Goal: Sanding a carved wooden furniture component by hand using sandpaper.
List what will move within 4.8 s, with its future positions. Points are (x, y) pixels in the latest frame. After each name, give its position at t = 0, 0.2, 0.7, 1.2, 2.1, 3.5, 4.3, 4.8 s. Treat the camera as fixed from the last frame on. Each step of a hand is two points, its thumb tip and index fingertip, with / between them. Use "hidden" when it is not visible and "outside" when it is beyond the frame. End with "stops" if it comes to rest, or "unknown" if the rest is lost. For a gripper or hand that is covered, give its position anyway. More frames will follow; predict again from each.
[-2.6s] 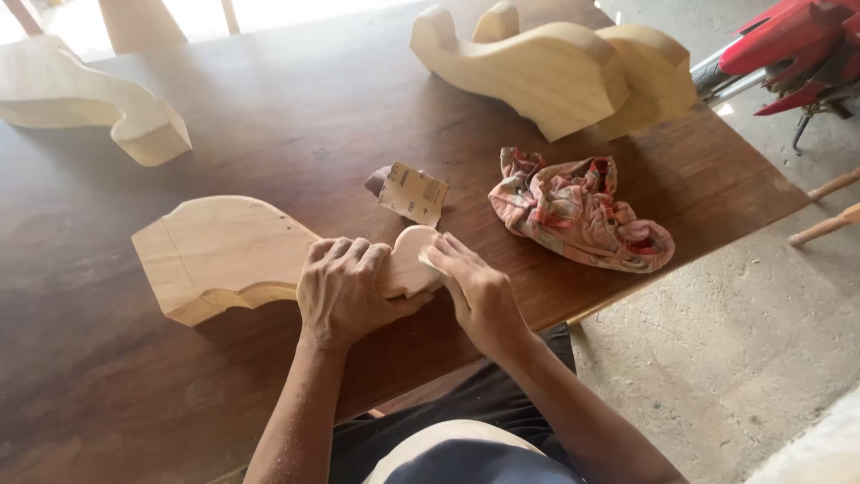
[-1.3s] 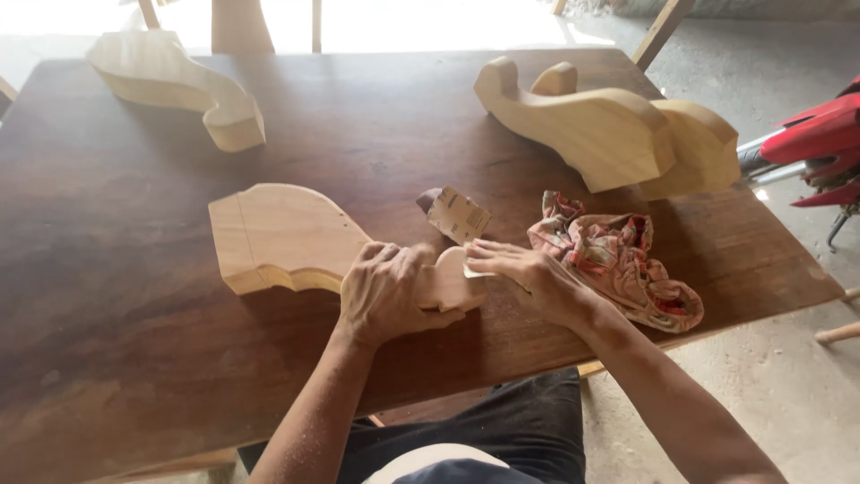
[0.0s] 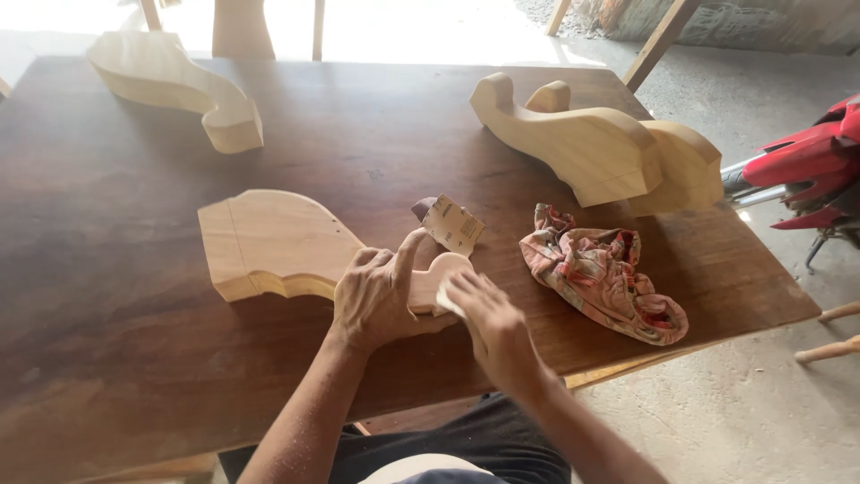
folded white-backed sandpaper: (450, 297) (446, 258) (450, 249) (456, 263) (441, 247) (433, 256) (449, 294) (439, 295)
left hand: (457, 315)/(418, 226) (462, 319)/(419, 228) (456, 327)/(424, 239) (455, 326)/(424, 246) (453, 323)/(423, 245) (456, 326)/(422, 242) (457, 322)/(417, 234) (448, 317)/(410, 219)
right hand: (462, 303)/(451, 284) (456, 272)/(447, 254) (459, 253)/(443, 256) (453, 269)/(455, 249) (446, 254)/(447, 242) (435, 266)/(434, 249) (453, 308)/(449, 290) (443, 308)/(441, 292)

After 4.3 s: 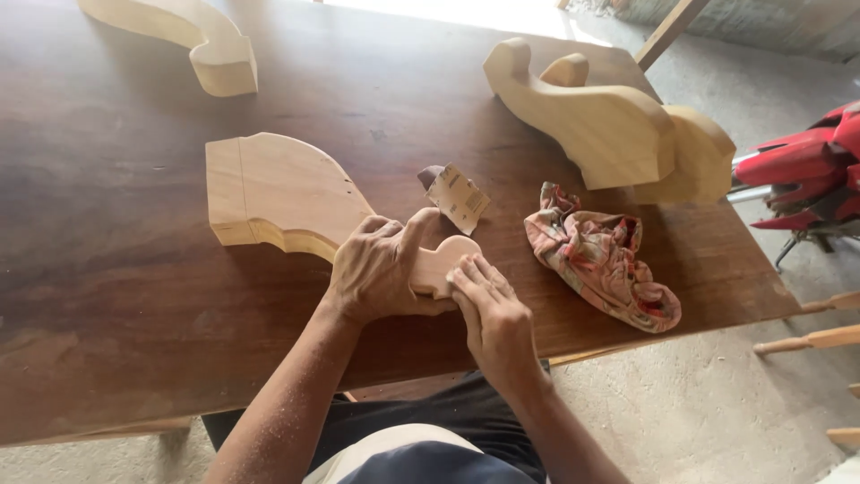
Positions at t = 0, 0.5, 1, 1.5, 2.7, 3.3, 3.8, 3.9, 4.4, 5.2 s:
carved wooden furniture leg: (325, 210) (329, 213) (328, 212) (336, 231) (358, 226) (334, 218) (340, 230) (341, 227) (335, 229) (344, 236)
folded white-backed sandpaper: (456, 274) (444, 274) (441, 267) (478, 271) (495, 289) (432, 239) (408, 240) (391, 230) (381, 223) (403, 250)
left hand: (460, 303)/(428, 209) (451, 297)/(424, 192) (450, 301)/(421, 192) (436, 314)/(405, 259) (446, 311)/(418, 257) (441, 301)/(411, 242) (323, 182)/(279, 140) (324, 180)/(280, 144) (302, 163)/(274, 144) (314, 169)/(283, 145)
right hand: (459, 289)/(456, 270) (448, 287)/(447, 272) (443, 276)/(441, 259) (475, 289)/(473, 272) (491, 299)/(496, 283) (430, 254)/(428, 249) (412, 256)/(402, 242) (395, 241)/(393, 245) (384, 230)/(375, 218) (408, 278)/(405, 271)

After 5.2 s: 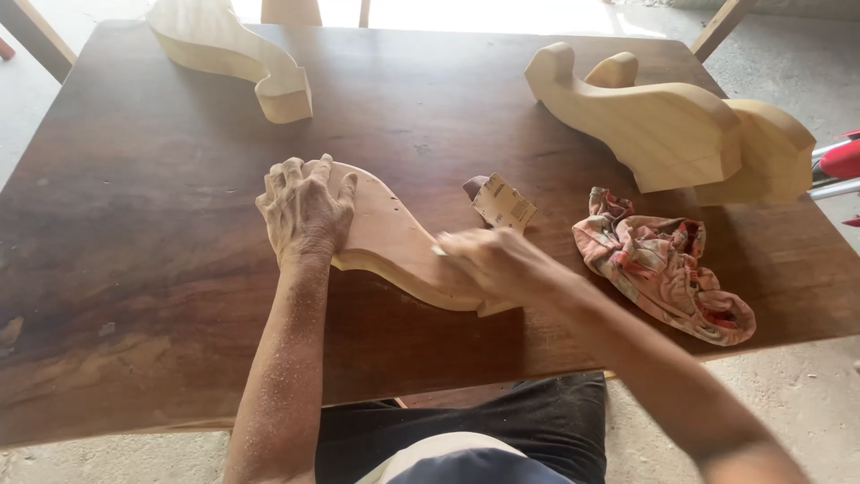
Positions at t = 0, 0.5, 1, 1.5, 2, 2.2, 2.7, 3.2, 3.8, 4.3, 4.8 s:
folded white-backed sandpaper: (442, 249) (410, 220) (394, 207) (383, 195) (378, 193) (424, 247) (430, 253) (427, 255) (495, 300) (492, 306) (497, 312)
right hand: (448, 275)/(445, 269) (418, 230)/(411, 228) (404, 213)/(394, 205) (395, 201)/(392, 197) (401, 200)/(390, 198) (435, 255)/(422, 229) (442, 269)/(426, 242) (429, 264)/(422, 248) (501, 303)/(477, 286) (503, 305)/(475, 290) (510, 308)/(484, 294)

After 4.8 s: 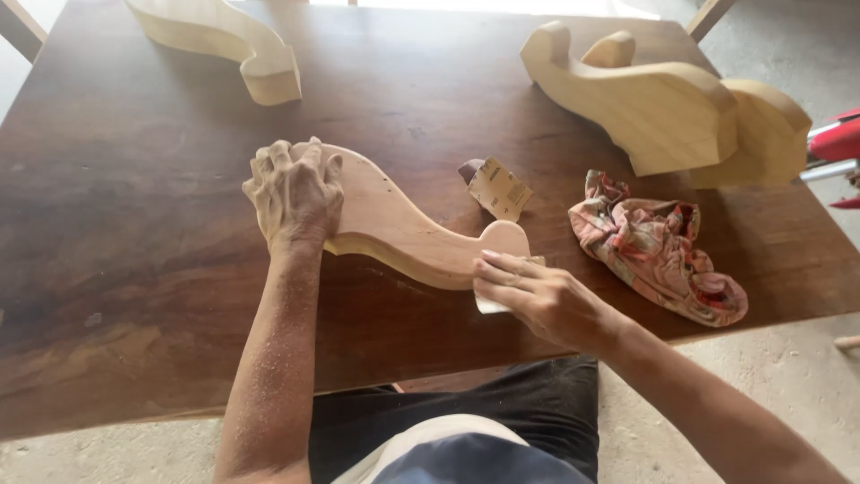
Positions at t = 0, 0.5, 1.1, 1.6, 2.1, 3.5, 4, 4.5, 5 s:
carved wooden furniture leg: (375, 215) (373, 214) (371, 214) (371, 215) (375, 213) (287, 268) (370, 222) (381, 216) (390, 240)
folded white-backed sandpaper: (492, 297) (478, 295) (409, 284) (391, 282) (436, 295) (415, 290) (510, 262) (514, 290) (423, 266)
left hand: (334, 158)/(311, 145) (332, 159)/(309, 145) (328, 157)/(310, 150) (329, 161)/(312, 146) (328, 158)/(309, 145) (344, 173)/(336, 160) (331, 169)/(309, 154) (346, 169)/(321, 148) (367, 159)/(350, 138)
right hand: (505, 293)/(479, 279) (491, 282)/(466, 273) (429, 277)/(404, 257) (415, 271)/(384, 251) (452, 291)/(424, 269) (450, 267)/(428, 257) (512, 263)/(495, 252) (519, 291)/(510, 271) (437, 269)/(430, 249)

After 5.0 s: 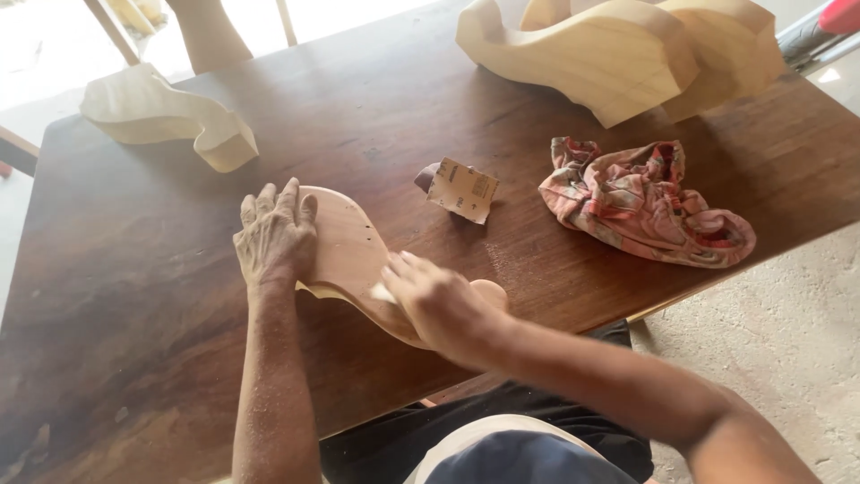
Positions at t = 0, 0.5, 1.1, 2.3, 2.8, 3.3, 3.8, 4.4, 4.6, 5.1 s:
carved wooden furniture leg: (360, 265) (369, 260) (379, 263) stops
folded white-backed sandpaper: (384, 289) (404, 311) (404, 275) (376, 232) (382, 228) (382, 228) (378, 228) (373, 231) (411, 288) (398, 272)
left hand: (312, 195)/(294, 178) (321, 195)/(295, 175) (340, 195)/(310, 175) stops
right hand: (399, 289)/(389, 270) (420, 299)/(397, 277) (415, 276)/(404, 257) (394, 241)/(385, 229) (398, 239)/(389, 227) (402, 238)/(395, 230) (399, 235)/(386, 221) (396, 237)/(382, 221) (427, 283)/(409, 260) (419, 269)/(401, 249)

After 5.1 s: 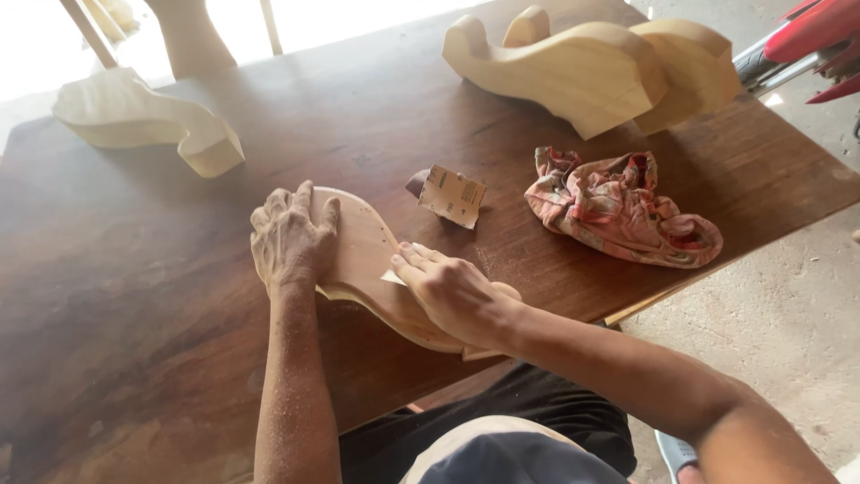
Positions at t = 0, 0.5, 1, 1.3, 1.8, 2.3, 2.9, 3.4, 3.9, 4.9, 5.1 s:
folded white-backed sandpaper: (394, 274) (395, 277) (397, 280) (362, 240) (359, 229) (351, 231) (353, 244) (356, 235) (349, 238) (372, 289) (345, 265)
left hand: (334, 204)/(303, 185) (334, 205)/(304, 186) (334, 206)/(303, 187) (333, 206)/(303, 187) (313, 201)/(301, 186) (306, 207)/(294, 189) (302, 210)/(294, 187) stops
right hand: (415, 271)/(396, 252) (414, 272)/(397, 251) (414, 276)/(397, 255) (385, 245)/(366, 229) (377, 241)/(359, 223) (370, 236)/(352, 221) (374, 247)/(358, 230) (376, 239)/(359, 225) (373, 241)/(357, 224) (389, 289)/(371, 273) (355, 277)/(348, 261)

